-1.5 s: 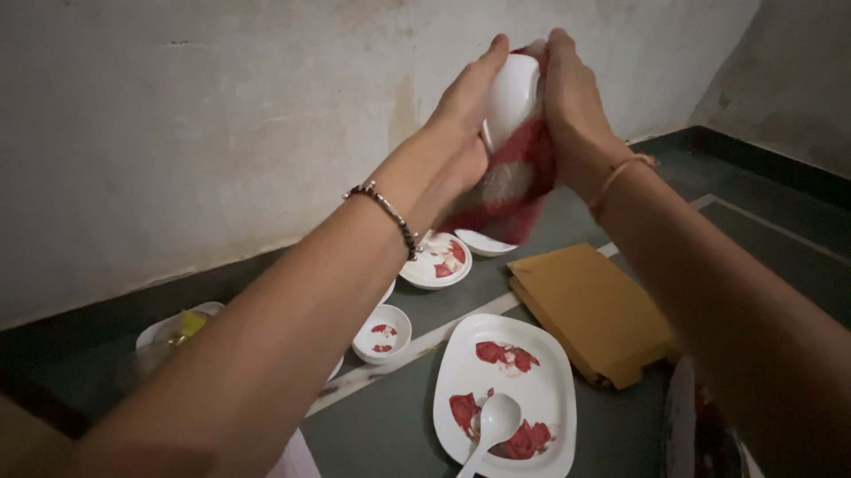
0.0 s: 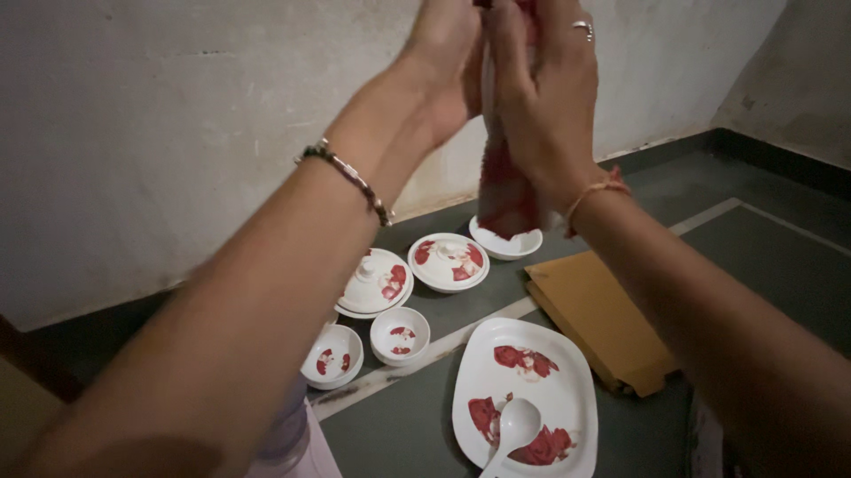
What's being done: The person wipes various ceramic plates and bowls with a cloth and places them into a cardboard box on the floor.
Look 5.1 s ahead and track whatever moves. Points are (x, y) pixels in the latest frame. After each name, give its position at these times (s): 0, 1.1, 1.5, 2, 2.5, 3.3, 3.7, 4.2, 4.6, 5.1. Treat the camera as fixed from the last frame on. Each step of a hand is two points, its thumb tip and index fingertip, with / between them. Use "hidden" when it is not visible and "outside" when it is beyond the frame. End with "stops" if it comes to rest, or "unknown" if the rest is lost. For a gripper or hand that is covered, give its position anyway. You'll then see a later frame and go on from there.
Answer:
white bowl with red pattern: hidden hidden hidden (499, 57) (488, 84) (504, 67) (507, 61) (567, 52) (541, 39) (509, 22)
red and white checked cloth: (508, 166) (484, 186) (508, 178) (511, 148) (523, 178) (519, 166) (543, 165) (583, 130) (515, 146) (502, 163)
left hand: outside/(545, 3) outside/(531, 24) outside/(468, 41) outside/(450, 26) (446, 6)/(454, 48) outside/(459, 54) outside/(512, 39) outside/(579, 11) outside/(589, 16) outside
right hand: (508, 10)/outside outside/(547, 9) (522, 14)/(529, 37) outside/(516, 25) (527, 10)/(530, 35) outside/(537, 32) outside/(529, 11) outside/(556, 19) outside/(542, 8) outside/(535, 27)

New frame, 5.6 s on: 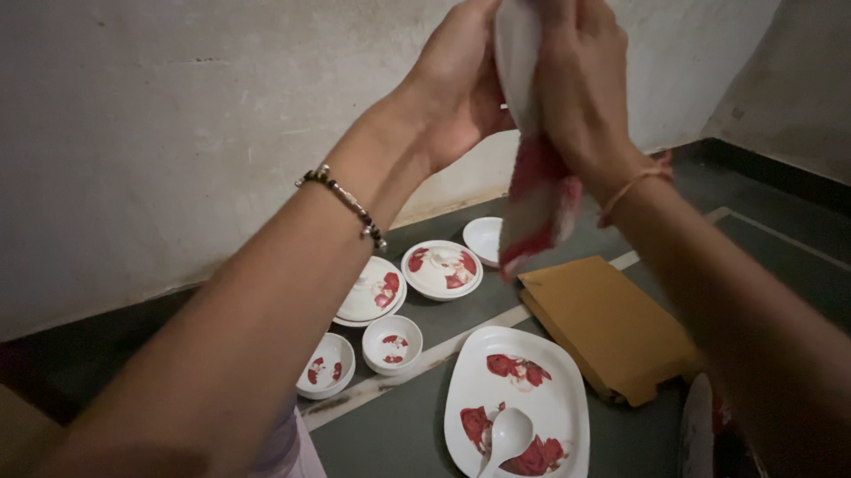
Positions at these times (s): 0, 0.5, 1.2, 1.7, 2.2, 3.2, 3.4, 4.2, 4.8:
white bowl with red pattern: (513, 56) (528, 39) (548, 15) (521, 72) (514, 76) (504, 81) (494, 64) (454, 51) (439, 27)
red and white checked cloth: (537, 186) (534, 175) (475, 180) (541, 206) (491, 177) (537, 172) (524, 172) (504, 191) (423, 197)
left hand: outside/(565, 27) outside/(578, 5) outside/(560, 35) outside/(562, 36) outside (484, 17)/(503, 76) outside/(543, 33) outside/(496, 34) outside/(435, 7)
right hand: outside/(542, 15) outside (564, 28)/(512, 32) outside/(556, 9) (488, 11)/(480, 3) outside/(545, 42) outside (481, 112)/(464, 82) (420, 54)/(405, 8)

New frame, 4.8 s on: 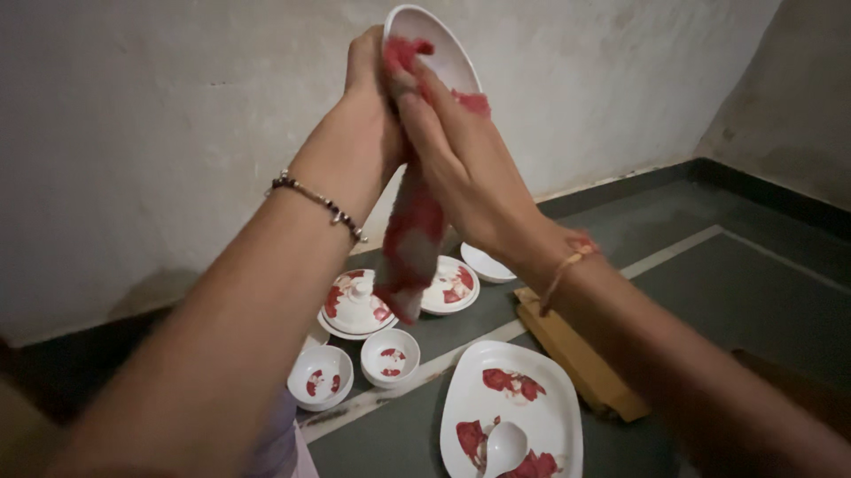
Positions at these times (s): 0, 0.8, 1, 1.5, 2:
white bowl with red pattern: (433, 64) (498, 92) (491, 96) (411, 92) (443, 108)
red and white checked cloth: (416, 219) (491, 199) (495, 213) (424, 206) (478, 182)
left hand: (395, 26)/(430, 46) (461, 19)/(509, 51) (463, 21)/(506, 57) (370, 36)/(413, 71) (437, 22)/(488, 73)
right hand: (413, 97)/(401, 55) (544, 6)/(499, 36) (529, 23)/(492, 56) (416, 117)/(394, 107) (463, 76)/(459, 55)

